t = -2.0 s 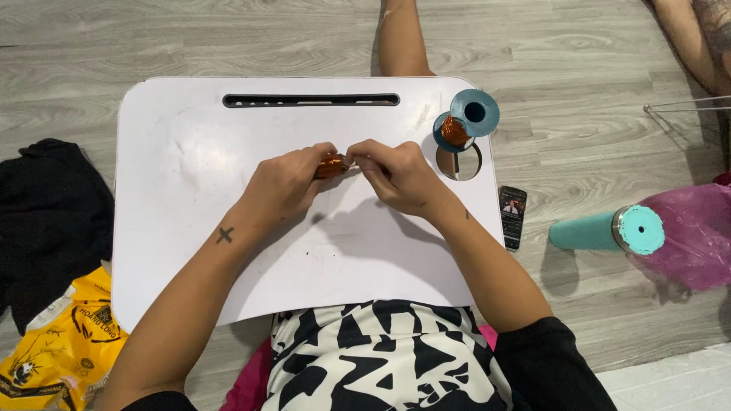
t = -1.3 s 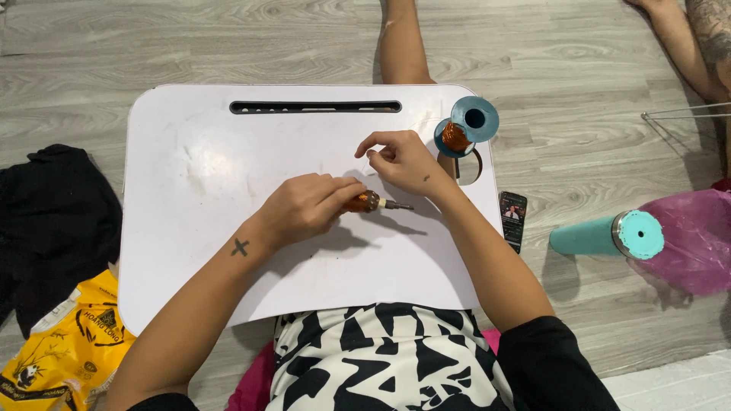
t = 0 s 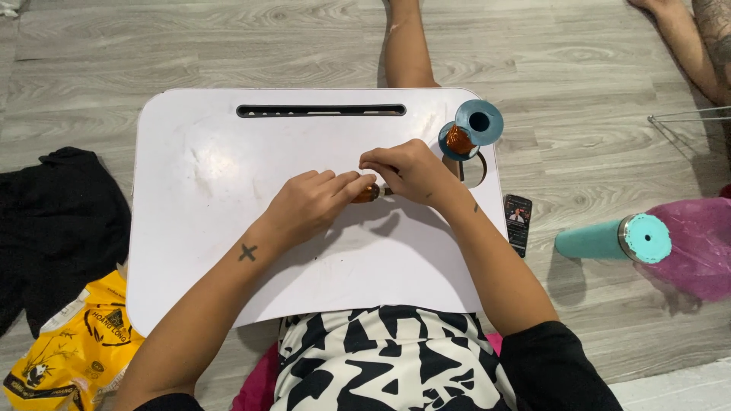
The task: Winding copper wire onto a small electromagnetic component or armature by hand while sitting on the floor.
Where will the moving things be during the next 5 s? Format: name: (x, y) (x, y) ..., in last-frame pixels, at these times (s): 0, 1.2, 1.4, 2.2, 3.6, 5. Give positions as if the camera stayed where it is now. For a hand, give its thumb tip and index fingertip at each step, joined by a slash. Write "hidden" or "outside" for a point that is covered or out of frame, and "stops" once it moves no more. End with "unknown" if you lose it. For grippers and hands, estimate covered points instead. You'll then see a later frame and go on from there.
copper-wound motor armature: (364, 193) (318, 154) (324, 165) (334, 181) (341, 175) (340, 178)
left hand: (352, 190)/(372, 171) (317, 165)/(319, 137) (320, 178)/(323, 150) (329, 194)/(334, 165) (343, 182)/(346, 160) (341, 190)/(343, 154)
right hand: (371, 161)/(359, 163) (340, 171)/(335, 170) (338, 173)/(331, 174) (352, 153)/(344, 151) stops

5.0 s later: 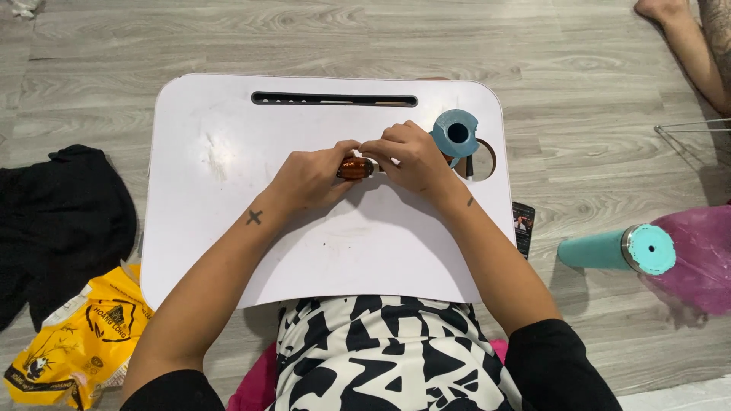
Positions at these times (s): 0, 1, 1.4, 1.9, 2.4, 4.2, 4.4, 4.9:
copper-wound motor armature: (353, 169) (362, 166) (368, 166) (331, 132) (256, 73) (97, 39) (276, 103) (305, 122)
blue spool of copper wire: (453, 137) (453, 137) (449, 140) (444, 128) (441, 127) (471, 111) stops
left hand: (353, 181)/(357, 146) (358, 173)/(363, 152) (372, 177)/(370, 153) (347, 136)/(342, 124) (268, 68)/(269, 65) (133, 29)/outside (301, 111)/(288, 75) (325, 131)/(313, 111)
right hand: (365, 145)/(359, 145) (379, 138)/(377, 135) (446, 101)/(459, 135) (437, 108)/(455, 147) (434, 99)/(464, 144) (412, 107)/(421, 75) (347, 142)/(342, 72) (355, 149)/(347, 145)

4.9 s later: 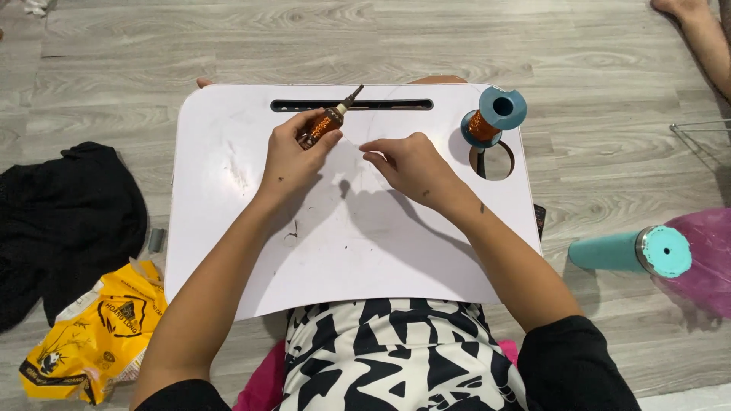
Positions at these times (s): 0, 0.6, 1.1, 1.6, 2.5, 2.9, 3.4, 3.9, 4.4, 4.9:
copper-wound motor armature: (320, 128) (364, 170) (341, 148) (369, 183) (367, 183) (338, 145) (355, 177) (330, 137) (376, 187) (330, 126)
left hand: (341, 137)/(328, 117) (363, 182)/(363, 156) (349, 157)/(346, 132) (366, 182)/(370, 168) (367, 185)/(372, 168) (339, 159)/(339, 133) (350, 185)/(357, 161) (337, 147)/(337, 121) (369, 184)/(379, 174) (332, 132)/(329, 117)
right hand: (369, 154)/(361, 150) (387, 142)/(373, 139) (372, 169)/(364, 172) (387, 140)/(381, 144) (387, 146)/(380, 152) (369, 172)/(364, 174) (376, 157)/(373, 160) (368, 175)/(356, 171) (380, 145)/(372, 148) (354, 171)/(354, 175)

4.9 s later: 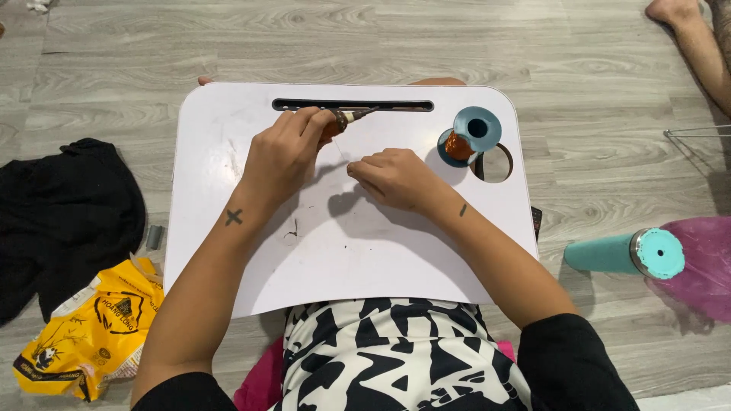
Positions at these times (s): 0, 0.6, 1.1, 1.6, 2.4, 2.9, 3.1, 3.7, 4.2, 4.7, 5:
copper-wound motor armature: (331, 124) (380, 196) (337, 135) (357, 174) (366, 181) (359, 164) (353, 153) (326, 125) (271, 96) (158, 71) (67, 74)
blue spool of copper wire: (468, 137) (468, 137) (468, 137) (468, 137) (468, 137) (468, 137) (448, 158) (436, 156) (439, 152) (444, 145) (456, 135)
left hand: (333, 131)/(331, 115) (372, 190)/(383, 175) (333, 142)/(335, 122) (348, 170)/(358, 151) (361, 173)/(368, 163) (369, 169)/(370, 145) (366, 167)/(367, 138) (337, 136)/(338, 116) (286, 99)/(283, 82) (173, 65)/(164, 54) (84, 60)/(74, 57)
right hand: (355, 169)/(354, 173) (383, 134)/(371, 136) (361, 166)/(359, 167) (372, 152)/(364, 154) (377, 156)/(369, 148) (432, 112)/(436, 115) (447, 103)/(461, 134) (428, 130)/(443, 163) (437, 120)/(455, 161) (435, 121)/(455, 153) (447, 103)/(471, 150)

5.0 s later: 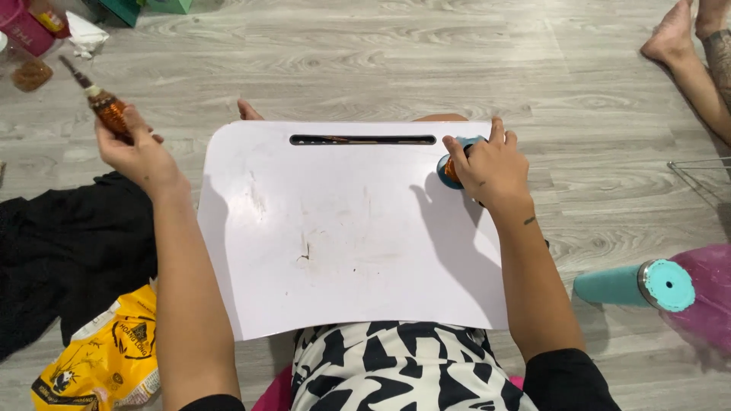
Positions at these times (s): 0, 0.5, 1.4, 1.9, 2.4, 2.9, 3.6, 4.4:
copper-wound motor armature: (113, 116) (118, 121) (341, 161) (371, 192) (378, 192) (361, 175) (367, 180) (392, 206)
blue spool of copper wire: (458, 164) (487, 153) (500, 155) stops
left hand: (128, 104)/(120, 102) (139, 111)/(122, 107) (354, 176)/(348, 154) (369, 199)/(369, 176) (380, 196)/(385, 178) (360, 182)/(364, 162) (373, 185)/(372, 169) (384, 201)/(395, 196)
right hand: (449, 136)/(473, 177) (483, 125)/(507, 159) (366, 191)/(358, 185) (391, 182)/(381, 179) (389, 178)/(386, 179) (383, 189)/(375, 188) (396, 192)/(395, 196) (406, 156)/(397, 157)

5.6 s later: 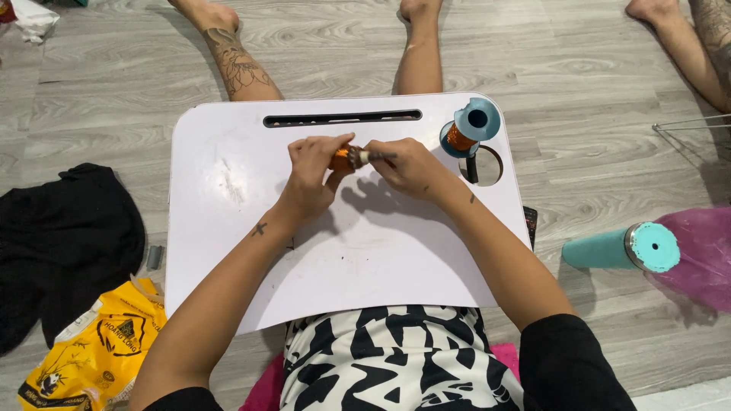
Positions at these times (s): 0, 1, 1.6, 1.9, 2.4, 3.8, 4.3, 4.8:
copper-wound motor armature: (344, 159) (318, 136) (341, 160) (344, 163) (339, 148) (349, 151) (347, 153) (337, 152)
left hand: (357, 167)/(354, 136) (328, 141)/(321, 121) (342, 157)/(347, 146) (354, 169)/(351, 152) (352, 162)/(334, 136) (338, 159)/(319, 116) (349, 165)/(345, 134) (350, 159)/(342, 139)
right hand: (372, 159)/(364, 160) (344, 173)/(361, 193) (369, 149)/(368, 151) (369, 148)/(368, 149) (352, 162)/(352, 163) (363, 159)/(359, 140) (350, 161)/(351, 146) (355, 159)/(356, 158)

